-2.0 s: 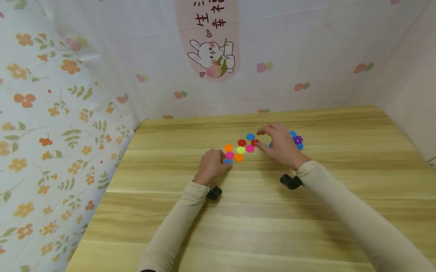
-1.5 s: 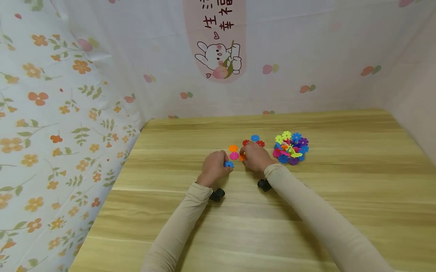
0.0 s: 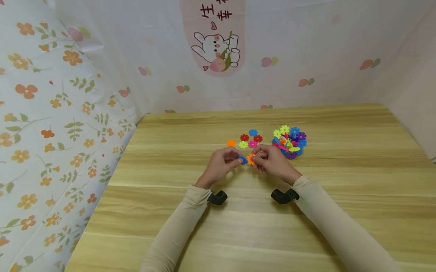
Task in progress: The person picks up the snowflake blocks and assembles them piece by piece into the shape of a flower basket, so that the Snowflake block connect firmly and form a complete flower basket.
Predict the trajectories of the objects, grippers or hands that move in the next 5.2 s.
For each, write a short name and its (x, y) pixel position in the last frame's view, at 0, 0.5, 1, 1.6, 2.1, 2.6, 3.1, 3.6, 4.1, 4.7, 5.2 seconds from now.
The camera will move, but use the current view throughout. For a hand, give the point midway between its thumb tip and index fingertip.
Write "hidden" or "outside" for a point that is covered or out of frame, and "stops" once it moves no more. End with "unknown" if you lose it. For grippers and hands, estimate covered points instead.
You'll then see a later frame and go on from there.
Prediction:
blue snowflake block: (243, 160) (243, 158) (245, 159) (245, 160) (242, 158) (231, 155) (233, 156) (233, 157) (235, 159) stops
orange snowflake block: (251, 159) (252, 159) (254, 160) (254, 160) (249, 161) (239, 159) (241, 158) (241, 159) stops
pink snowflake block: (253, 144) (253, 144) (253, 144) (253, 144) (253, 144) (252, 144) (253, 153) (253, 160) stops
left hand: (245, 160) (244, 159) (246, 159) (247, 161) (244, 159) (235, 154) (237, 157) stops
right hand: (255, 158) (255, 158) (257, 158) (257, 159) (252, 159) (255, 146) (256, 155) (255, 163) stops

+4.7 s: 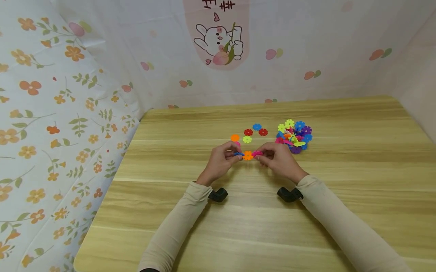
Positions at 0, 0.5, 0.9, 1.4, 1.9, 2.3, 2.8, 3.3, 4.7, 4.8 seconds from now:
blue snowflake block: (238, 153) (240, 153) (240, 153) (234, 154) (224, 154) (224, 156) (226, 155) (227, 153) (229, 158) (229, 158)
orange snowflake block: (247, 156) (248, 155) (248, 154) (242, 154) (230, 153) (231, 155) (234, 153) (236, 151) (235, 155) (235, 156)
pink snowflake block: (257, 153) (256, 153) (255, 152) (249, 153) (238, 151) (238, 152) (240, 150) (243, 150) (240, 152) (238, 152)
yellow snowflake block: (247, 139) (247, 139) (247, 139) (247, 139) (247, 139) (247, 139) (250, 151) (251, 150) (247, 155) (246, 155)
right hand: (258, 157) (259, 156) (257, 154) (252, 156) (249, 144) (250, 141) (253, 149) (254, 148) (250, 150) (250, 150)

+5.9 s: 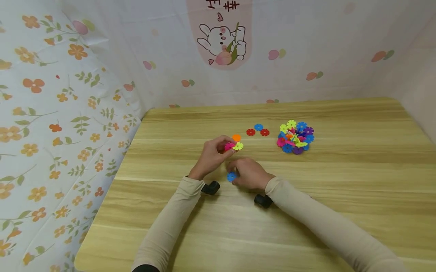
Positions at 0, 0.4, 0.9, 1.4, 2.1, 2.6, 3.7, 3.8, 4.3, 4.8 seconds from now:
blue snowflake block: (232, 177) (236, 168) (245, 153) (247, 153) (232, 160) hidden (230, 160) (230, 160) (231, 161) hidden
orange snowflake block: (234, 157) (232, 157) (238, 150) (241, 149) (235, 153) hidden (233, 155) stops
pink snowflake block: (230, 146) (232, 146) (236, 143) (233, 142) (235, 143) (230, 144) (239, 150) stops
yellow snowflake block: (238, 146) (239, 142) (233, 135) (235, 135) (242, 141) (239, 146) (246, 151) stops
left hand: (237, 147) (240, 146) (235, 138) (239, 138) (242, 142) (238, 146) (245, 145) (244, 145) (248, 147) (251, 153)
right hand: (232, 179) (237, 170) (246, 155) (247, 154) (250, 160) (242, 148) (260, 161) (260, 159) (258, 154) (258, 155)

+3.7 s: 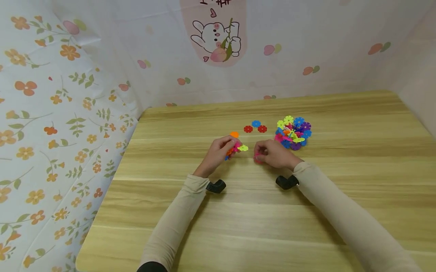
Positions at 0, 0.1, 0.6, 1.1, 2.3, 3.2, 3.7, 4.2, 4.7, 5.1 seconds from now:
pink snowflake block: (236, 147) (236, 147) (233, 146) (234, 148) (234, 148) (219, 141) (221, 143) (223, 143) (227, 144) (227, 145)
yellow snowflake block: (243, 148) (243, 148) (243, 148) (243, 150) (243, 147) (227, 138) (229, 139) (230, 140) stops
pink snowflake block: (258, 156) (255, 155) (253, 151) (253, 151) (250, 143) (234, 135) (237, 138) (239, 138) (243, 139) (244, 139)
red snowflake block: (248, 129) (248, 129) (248, 129) (248, 129) (248, 129) (247, 129) (249, 133) (254, 143) stops
left hand: (241, 143) (241, 143) (244, 145) (248, 151) (249, 148) (237, 136) (238, 137) (241, 137) (245, 138) (246, 138)
right hand: (258, 158) (257, 157) (255, 151) (255, 152) (254, 146) (250, 130) (251, 138) (255, 146) stops

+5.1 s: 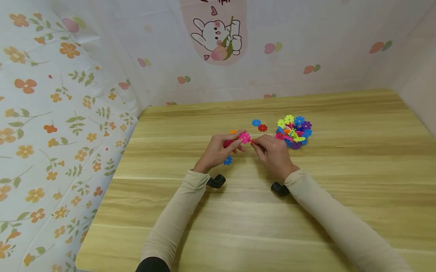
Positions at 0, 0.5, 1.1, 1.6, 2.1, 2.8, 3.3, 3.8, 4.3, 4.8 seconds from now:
pink snowflake block: (245, 138) (242, 137) (237, 139) (238, 140) (236, 139) (238, 142) (238, 143) (238, 143) (240, 141) (236, 137)
red snowflake block: (262, 128) (262, 128) (259, 135) (257, 140) (253, 146) (256, 143) (257, 146) (258, 145) (258, 143) (254, 138)
right hand: (254, 144) (253, 143) (261, 137) (260, 141) (255, 148) (258, 146) (257, 149) (258, 148) (259, 147) (254, 140)

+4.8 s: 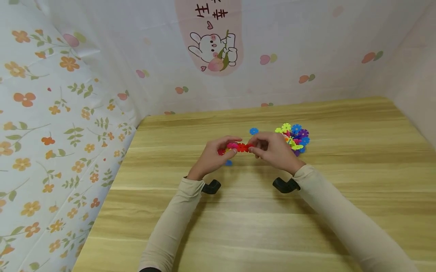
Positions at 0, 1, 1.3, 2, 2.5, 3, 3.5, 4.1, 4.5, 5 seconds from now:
blue snowflake block: (228, 162) (218, 158) (218, 159) (226, 165) (230, 166) (232, 166) (237, 165) (233, 167) stops
orange snowflake block: hidden hidden hidden (222, 161) (226, 162) (228, 163) (232, 162) (228, 163) stops
pink snowflake block: (233, 146) hidden hidden (224, 142) (228, 142) hidden hidden hidden hidden hidden
red snowflake block: (241, 148) (226, 137) (227, 136) (233, 140) (236, 141) (236, 145) (230, 144) (223, 140) stops
red snowflake block: (250, 147) (235, 137) (235, 136) (242, 139) (245, 140) (244, 143) (240, 141) (233, 135) stops
orange snowflake block: (232, 142) (232, 142) (233, 147) (251, 158) (253, 147) (252, 150) (248, 144) (243, 139) stops
blue snowflake block: (254, 131) (254, 131) (254, 131) (254, 131) (254, 131) (254, 131) (254, 131) (251, 140) (250, 145) (248, 151)
left hand: (243, 145) (235, 138) (235, 137) (241, 140) (246, 141) (247, 145) (249, 141) (242, 137) stops
right hand: (251, 148) (238, 145) (237, 144) (255, 156) (255, 144) (255, 146) (251, 139) (249, 139) (253, 139) (250, 151)

